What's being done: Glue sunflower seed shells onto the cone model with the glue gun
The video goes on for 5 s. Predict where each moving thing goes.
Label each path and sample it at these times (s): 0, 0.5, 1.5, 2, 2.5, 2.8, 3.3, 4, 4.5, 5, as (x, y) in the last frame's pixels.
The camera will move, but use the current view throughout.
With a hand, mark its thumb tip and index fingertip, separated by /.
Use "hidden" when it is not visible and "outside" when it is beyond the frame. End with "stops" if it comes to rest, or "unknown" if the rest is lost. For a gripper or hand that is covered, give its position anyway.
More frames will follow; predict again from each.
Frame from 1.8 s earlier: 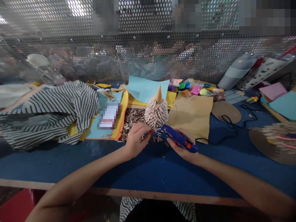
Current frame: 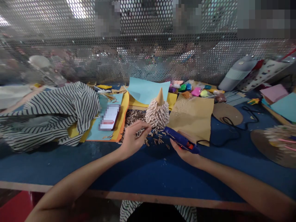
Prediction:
blue hot glue gun: (181, 140) (184, 121) (181, 121) (180, 121) (181, 121) (181, 121) (181, 119) (180, 120) stops
left hand: (150, 127)/(151, 131) (148, 123)/(149, 125) (156, 110)/(158, 113) (157, 110)/(160, 111) (157, 107)/(158, 106) (158, 110)/(156, 97) (158, 110)/(157, 96) (156, 110)/(160, 108) stops
right hand: (170, 137)/(176, 145) (172, 124)/(175, 124) (171, 126)/(174, 126) (171, 126)/(173, 126) (172, 126)/(174, 126) (172, 126)/(174, 126) (171, 125)/(172, 119) (170, 126)/(169, 116) (169, 127)/(169, 118) (169, 127)/(169, 119)

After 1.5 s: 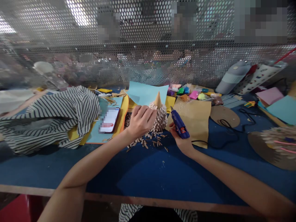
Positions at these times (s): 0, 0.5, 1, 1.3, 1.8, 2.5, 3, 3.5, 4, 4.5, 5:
left hand: (154, 113)/(156, 116) (155, 113)/(158, 114) (155, 110)/(156, 109) (157, 113)/(153, 100) (156, 113)/(155, 99) (154, 113)/(158, 111) stops
right hand: (170, 128)/(172, 128) (170, 129)/(171, 128) (170, 129)/(172, 129) (170, 129)/(172, 128) (169, 128)/(170, 121) (168, 128)/(167, 119) stops

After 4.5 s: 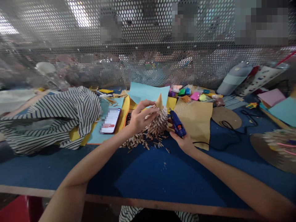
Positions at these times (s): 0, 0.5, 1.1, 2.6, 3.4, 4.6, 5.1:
blue hot glue gun: (178, 124) (177, 124) (177, 124) (177, 124) (177, 123) (181, 124) (187, 130)
left hand: (157, 113)/(159, 111) (157, 113)/(159, 111) (156, 113)/(158, 111) (155, 112)/(159, 111) (149, 120)/(153, 118) (148, 133)/(150, 136) (145, 126)/(143, 130)
right hand: (169, 131)/(168, 122) (169, 131)/(169, 122) (169, 131)/(168, 122) (169, 130)/(168, 121) (169, 131)/(170, 125) (171, 130)/(172, 125) (176, 135)/(176, 133)

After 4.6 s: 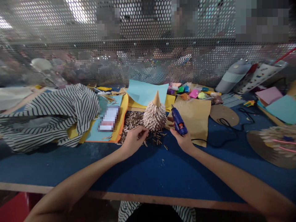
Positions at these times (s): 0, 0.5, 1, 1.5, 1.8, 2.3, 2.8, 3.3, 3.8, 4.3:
blue hot glue gun: (179, 121) (185, 127) (181, 132) (179, 133) (180, 134) (180, 136) (178, 136) (177, 137) (175, 139) (174, 139)
sunflower seed shell: hidden hidden hidden hidden hidden (138, 123) (153, 130) (151, 129) stops
left hand: (146, 131)/(148, 133) (144, 123)/(141, 128) (139, 121)/(137, 123) (133, 118)/(132, 126) (132, 117)/(133, 119) (135, 121)/(138, 124) (153, 129)/(151, 132) (151, 130)/(150, 133) stops
right hand: (169, 127)/(170, 123) (174, 132)/(174, 130) (172, 135)/(172, 134) (171, 137)/(170, 136) (171, 137)/(171, 136) (171, 137)/(171, 136) (169, 136)/(171, 138) (169, 136)/(172, 139) (168, 139)/(172, 144) (169, 140)/(174, 145)

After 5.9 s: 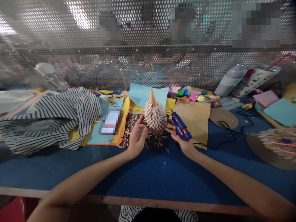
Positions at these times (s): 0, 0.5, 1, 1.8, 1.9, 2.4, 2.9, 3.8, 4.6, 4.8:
shell-covered cone model: (154, 115) (158, 123) stops
left hand: (146, 128)/(147, 130) (146, 130)/(147, 133) (147, 128)/(149, 129) (158, 119)/(159, 124) (159, 119)/(160, 124) (159, 119)/(160, 120) (158, 122)/(159, 115) (158, 120)/(158, 120) (158, 120)/(159, 120) (159, 121)/(160, 117)
right hand: (171, 133)/(171, 129) (172, 135)/(173, 133) (169, 131)/(173, 123) (167, 133)/(169, 122) stops

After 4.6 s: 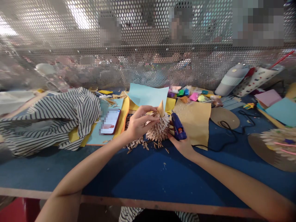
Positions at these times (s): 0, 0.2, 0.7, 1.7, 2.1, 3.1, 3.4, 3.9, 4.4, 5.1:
left hand: (158, 120)/(159, 121) (159, 122)/(160, 118) (158, 121)/(161, 117) (159, 122)/(160, 118) (159, 122)/(161, 118) (159, 122)/(160, 117) (159, 122)/(160, 117) (155, 123)/(157, 114) (145, 109)/(156, 105) (129, 137)/(130, 130)

